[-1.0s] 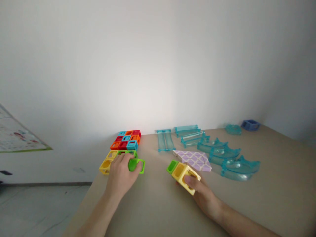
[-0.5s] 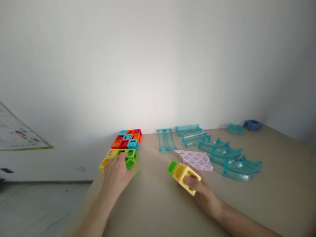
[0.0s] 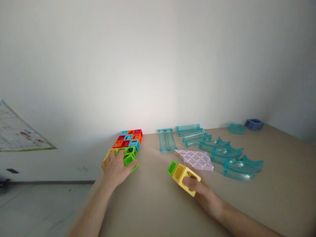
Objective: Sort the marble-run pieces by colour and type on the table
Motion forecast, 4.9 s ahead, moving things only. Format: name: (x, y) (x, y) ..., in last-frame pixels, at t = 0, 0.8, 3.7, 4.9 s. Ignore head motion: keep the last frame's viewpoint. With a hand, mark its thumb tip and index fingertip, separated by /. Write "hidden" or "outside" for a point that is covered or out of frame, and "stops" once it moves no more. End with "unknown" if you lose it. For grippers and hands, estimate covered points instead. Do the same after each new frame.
yellow and green block stack: (184, 178) (182, 178) (108, 173) (108, 173)
left hand: (133, 160)/(125, 152) (129, 163)/(136, 151) (156, 180)/(165, 172) (166, 175)/(175, 175)
right hand: (184, 179)/(181, 178) (183, 180)/(181, 178) (183, 188)/(182, 186) (187, 180)/(180, 169)

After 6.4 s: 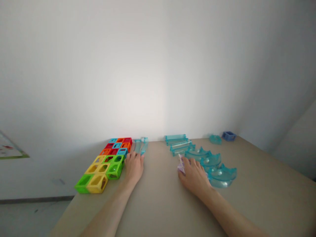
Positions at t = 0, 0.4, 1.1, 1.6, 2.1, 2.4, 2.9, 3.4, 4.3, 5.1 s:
straight teal track: (143, 147) (142, 147) (151, 150) stops
curved teal track: (197, 152) (197, 152) (197, 152) (201, 152) (159, 163) (142, 154) (136, 149) stops
curved teal track: (194, 156) (194, 156) (193, 157) (197, 155) (166, 161) (163, 165) (147, 152) (145, 151) stops
curved teal track: (210, 159) (210, 159) (210, 159) (210, 159) (210, 159) (210, 159) (210, 159) (210, 159) (210, 158) (213, 145)
curved teal track: (209, 165) (209, 165) (209, 165) (209, 165) (209, 165) (209, 165) (209, 165) (209, 165) (210, 166) (211, 153)
left hand: (142, 156)/(143, 160) (140, 153)/(146, 158) (151, 164)/(148, 163) (157, 168)/(156, 163) (159, 171)/(157, 161) (145, 158)/(141, 156) (134, 161)/(140, 149) (138, 162)/(140, 147) (161, 193)/(171, 195) (159, 189)/(170, 191)
right hand: (183, 170)/(183, 158) (183, 169)/(182, 157) (185, 159)/(183, 154) (198, 152)/(194, 152) (169, 170)/(166, 172) (171, 173)/(166, 175) (155, 159)/(151, 159) (151, 160)/(147, 151) (199, 159)/(203, 155) (208, 156)/(207, 152)

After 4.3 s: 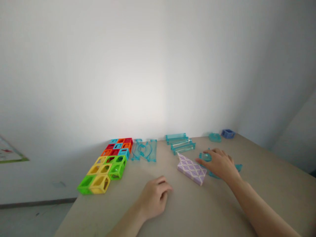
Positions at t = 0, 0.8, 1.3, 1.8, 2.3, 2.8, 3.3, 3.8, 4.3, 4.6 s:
straight teal track: (184, 148) (184, 148) (184, 148) (184, 148) (184, 148) (184, 148) (184, 148) (184, 147) (172, 152) (156, 154)
straight teal track: (182, 144) (182, 144) (182, 144) (182, 144) (182, 144) (182, 144) (182, 144) (182, 143) (169, 150) (151, 155)
curved teal track: (210, 156) (213, 143) (157, 167) (141, 167) (134, 164) (138, 166) (140, 167) hidden hidden hidden
curved teal track: (210, 163) (211, 151) (161, 165) (164, 163) (158, 167) (150, 174) (151, 173) (149, 173) (148, 172) (147, 175)
left hand: (163, 192)/(173, 193) (162, 188)/(172, 189) (159, 169)/(161, 168) (143, 171)/(142, 175) (132, 174)/(134, 169) (138, 168)/(139, 163) (154, 179)/(156, 166) (152, 179)/(155, 165) (153, 176)/(153, 162) (145, 165)/(145, 154)
right hand: (199, 157)/(204, 152) (208, 153)/(207, 150) (163, 187)/(165, 189) (169, 180)/(167, 180) (167, 187)/(162, 188) (159, 190)/(146, 188) (168, 167)/(159, 160) (183, 157)/(176, 148) (169, 159)/(169, 157) (162, 173)/(162, 173)

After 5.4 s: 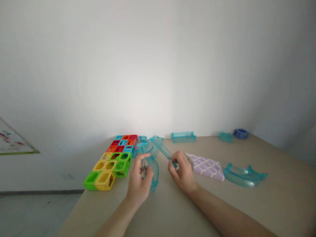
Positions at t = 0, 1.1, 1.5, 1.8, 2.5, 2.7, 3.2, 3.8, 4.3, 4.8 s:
straight teal track: (163, 150) (155, 142) (155, 142) (155, 142) (155, 142) (155, 142) hidden hidden hidden hidden
straight teal track: (145, 167) (145, 159) (143, 144) (151, 143) (151, 144) (151, 144) hidden hidden hidden hidden
straight teal track: (185, 139) (185, 139) (185, 139) (185, 139) (186, 138) (185, 139) (165, 135) (140, 145) (168, 169) (164, 163)
straight teal track: (183, 135) (183, 135) (183, 135) (183, 135) (183, 134) (183, 135) (161, 132) (154, 135) (172, 145) (173, 144)
left hand: (151, 166)/(149, 157) (141, 157)/(136, 152) (148, 160)/(139, 145) (150, 163)/(144, 149) (150, 165)/(147, 152) (149, 165)/(147, 153) (148, 161)/(143, 149) (146, 164)/(148, 160) (172, 192)/(173, 188) (164, 183)/(170, 176)
right hand: (171, 161)/(174, 165) (154, 165)/(150, 156) (154, 155)/(151, 154) (156, 150)/(154, 148) (173, 143)/(172, 135) (176, 143)/(174, 138) (161, 147)/(163, 148) (165, 146)/(162, 140) (177, 149)/(172, 144) (181, 148)/(176, 145)

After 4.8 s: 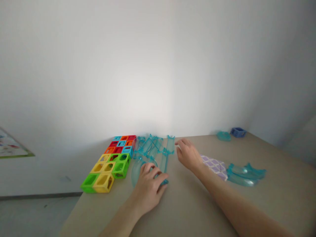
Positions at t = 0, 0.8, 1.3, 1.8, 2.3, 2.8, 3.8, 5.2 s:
purple snake puzzle: (214, 167) (214, 167) (214, 167) (214, 167) (214, 167) (202, 160) (172, 197) (180, 181)
straight teal track: (164, 165) (168, 170) stops
curved teal track: (250, 171) (244, 169) (243, 138) (167, 161) (160, 148) (162, 146) hidden hidden
curved teal track: (241, 179) (241, 176) (241, 149) (162, 167) (140, 157) (141, 157) hidden hidden
left hand: (165, 184)/(170, 177) (166, 184)/(172, 177) (167, 182)/(172, 178) (158, 174)/(160, 174) (147, 163)/(148, 163) (151, 165)/(150, 159) (167, 185)/(167, 179) (158, 172)/(162, 170)
right hand: (180, 148)/(175, 145) (238, 163)/(234, 159) (243, 144)/(242, 144) (171, 166)/(168, 166) (162, 143)/(160, 147) (188, 162)/(191, 145) (177, 182)/(176, 191) (185, 174)/(177, 173)

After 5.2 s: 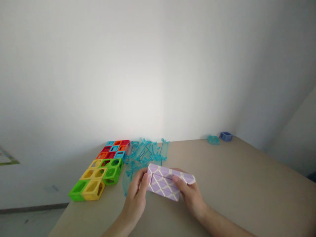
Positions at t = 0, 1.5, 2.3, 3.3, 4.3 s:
purple snake puzzle: (167, 182) (168, 208) (158, 177) (157, 177) (160, 181)
left hand: (148, 175)/(152, 174) (161, 180)/(169, 194) (157, 182)/(165, 186) (157, 183)/(152, 202) (159, 186)/(159, 197)
right hand: (173, 177)/(167, 176) (176, 193)/(164, 182) (174, 173)/(170, 185) (165, 192)/(169, 194) (162, 214)/(160, 228)

